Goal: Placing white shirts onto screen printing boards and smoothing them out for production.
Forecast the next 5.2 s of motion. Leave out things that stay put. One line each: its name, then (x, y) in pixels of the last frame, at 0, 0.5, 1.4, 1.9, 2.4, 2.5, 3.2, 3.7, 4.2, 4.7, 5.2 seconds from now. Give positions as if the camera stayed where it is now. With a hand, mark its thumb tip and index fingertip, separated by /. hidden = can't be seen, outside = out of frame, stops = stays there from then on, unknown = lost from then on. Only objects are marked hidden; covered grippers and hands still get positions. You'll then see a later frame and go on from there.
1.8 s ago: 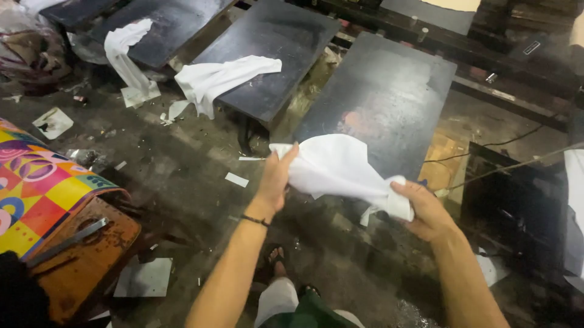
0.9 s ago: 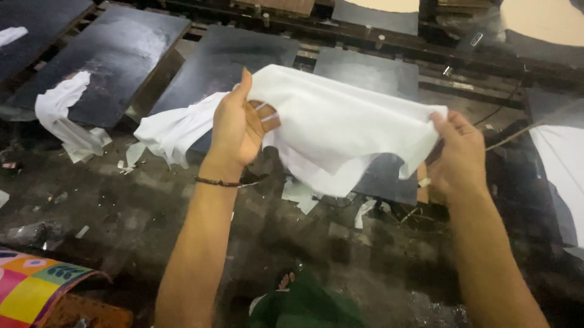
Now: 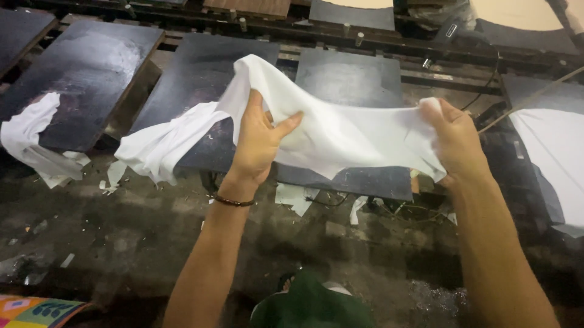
white shirt panel: (338, 132) (392, 104) outside (358, 85) (357, 84) (358, 86) (352, 110) (348, 132) (348, 126) (347, 134) (350, 123)
left hand: (301, 113)/(284, 80) (328, 59)/(279, 1) outside (322, 102)/(307, 82) (319, 124)/(311, 125) (316, 122)/(311, 125) (301, 153)/(300, 164) (294, 184)/(292, 193) (284, 129)/(278, 127) (291, 85)/(290, 86) (297, 68)/(296, 71)
right hand: (420, 104)/(413, 115) (507, 78)/(482, 89) outside (402, 116)/(401, 120) (402, 121)/(403, 124) (404, 125)/(405, 129) (407, 170)/(408, 171) (403, 202)/(401, 204) (425, 155)/(430, 154) (404, 100)/(409, 103) (420, 85)/(421, 88)

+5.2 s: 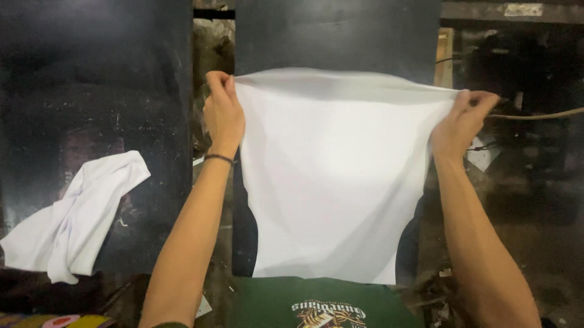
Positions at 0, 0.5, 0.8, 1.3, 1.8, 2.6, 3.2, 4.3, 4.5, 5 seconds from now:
white shirt panel: (333, 173) (332, 176) (335, 178) (318, 186) stops
white shirt panel: (78, 219) (78, 219) (78, 219) (78, 219) (78, 219) (78, 219) (128, 216) (77, 264) (75, 265) (15, 322)
small white label strip: hidden hidden hidden hidden hidden (163, 243) (163, 215) stops
left hand: (228, 80)/(228, 83) (224, 81)/(222, 82) (313, 118)/(316, 109) (295, 146)/(294, 116) (214, 257)/(208, 244) outside (180, 258)/(181, 255) outside/(88, 306) outside/(71, 318) outside
right hand: (469, 94)/(469, 99) (449, 94)/(452, 93) (375, 102)/(376, 97) (371, 136)/(393, 108) (429, 221)/(436, 218) outside outside outside/(112, 306) outside/(104, 302) outside

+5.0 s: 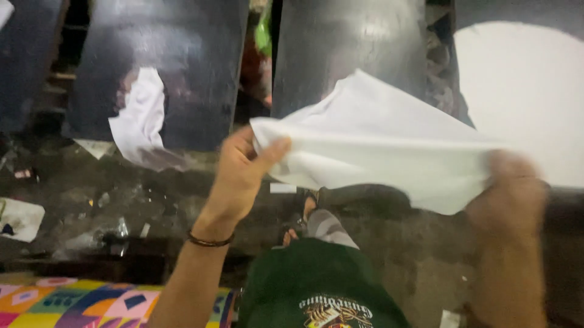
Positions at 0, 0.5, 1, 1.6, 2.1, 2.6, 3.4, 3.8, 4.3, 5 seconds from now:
white shirt panel: (370, 146) (395, 21) outside (360, 25) (363, 36) (356, 81) (356, 73) (354, 79) (367, 67) (204, 93)
white shirt panel: (141, 120) (141, 120) (141, 120) (141, 120) (141, 120) (141, 120) (141, 120) (141, 120) (141, 120) (174, 123)
left hand: (287, 144)/(289, 143) outside outside (313, 69)/(306, 76) (313, 99)/(307, 108) (301, 156)/(296, 162) (273, 98)/(267, 95) (283, 17)/(279, 23) (278, 13)/(278, 16) (162, 173)/(138, 158)
right hand: (491, 160)/(494, 160) outside outside (400, 82)/(400, 84) (416, 114)/(414, 118) (417, 163)/(416, 167) (439, 111)/(447, 109) (427, 30)/(431, 35) (445, 37)/(444, 39) (251, 147)/(250, 153)

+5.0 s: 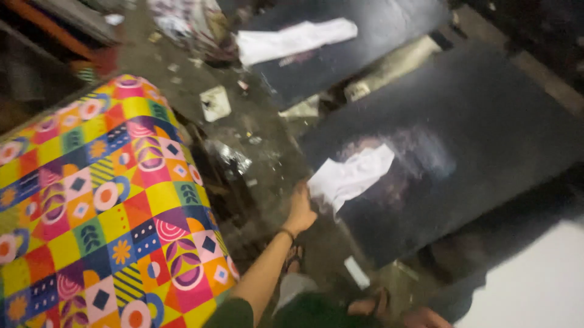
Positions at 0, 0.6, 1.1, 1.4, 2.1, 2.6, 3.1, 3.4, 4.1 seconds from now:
white shirt panel: (351, 175) (333, 198) (338, 197) (340, 190) (331, 201) (335, 176) (425, 125) (413, 137) (386, 165)
left hand: (309, 208)/(308, 183) (282, 212)/(278, 209) (279, 201)/(280, 195) (306, 222)/(311, 225) (282, 201)/(286, 220) (245, 125)/(258, 123) unknown
right hand: (396, 295)/(387, 287) (333, 239)/(328, 236) (332, 243)/(328, 238) (308, 235)/(303, 240) (319, 238)/(329, 235) (396, 241)/(409, 243) outside unknown

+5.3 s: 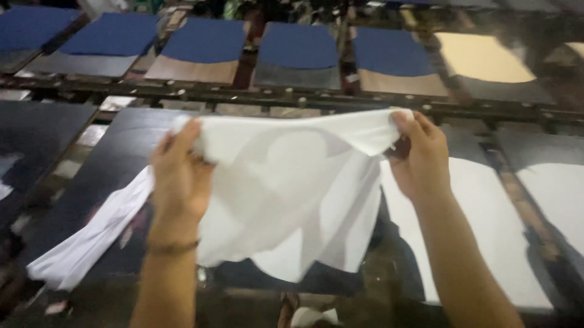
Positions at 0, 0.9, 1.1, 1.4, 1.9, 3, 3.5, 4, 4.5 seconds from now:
white shirt panel: (287, 191) (296, 119) (294, 147) (292, 168) (287, 201) (284, 203) (274, 187) (276, 161) (300, 159)
left hand: (199, 122)/(195, 131) (236, 141)/(240, 136) (242, 185)/(248, 186) (238, 219)/(246, 220) (221, 270)/(231, 276) (330, 283)/(359, 268) (316, 210)/(320, 198) (287, 129)/(285, 123) (223, 49)/(222, 58)
right hand: (397, 114)/(399, 117) (363, 144)/(360, 148) (350, 187)/(347, 188) (347, 224)/(347, 226) (356, 280)/(359, 280) (347, 283)/(347, 283) (257, 283)/(261, 281) (269, 187)/(276, 178) (376, 161)/(378, 146)

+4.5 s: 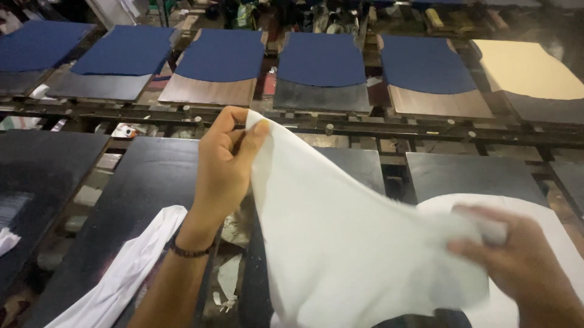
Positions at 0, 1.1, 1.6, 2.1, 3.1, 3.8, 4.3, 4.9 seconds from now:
white shirt panel: (351, 241) (327, 192) (325, 218) (326, 259) (322, 281) (327, 264) (327, 254) (323, 258)
left hand: (263, 125)/(262, 133) (269, 232)/(272, 231) (268, 280)/(266, 282) outside outside (263, 201)/(258, 201) (257, 189)/(251, 193) (251, 195)/(243, 192)
right hand: (447, 245)/(445, 219) (398, 257)/(392, 253) (389, 297)/(392, 292) outside outside (382, 209)/(389, 204) (406, 199)/(409, 201) (403, 198)/(411, 200)

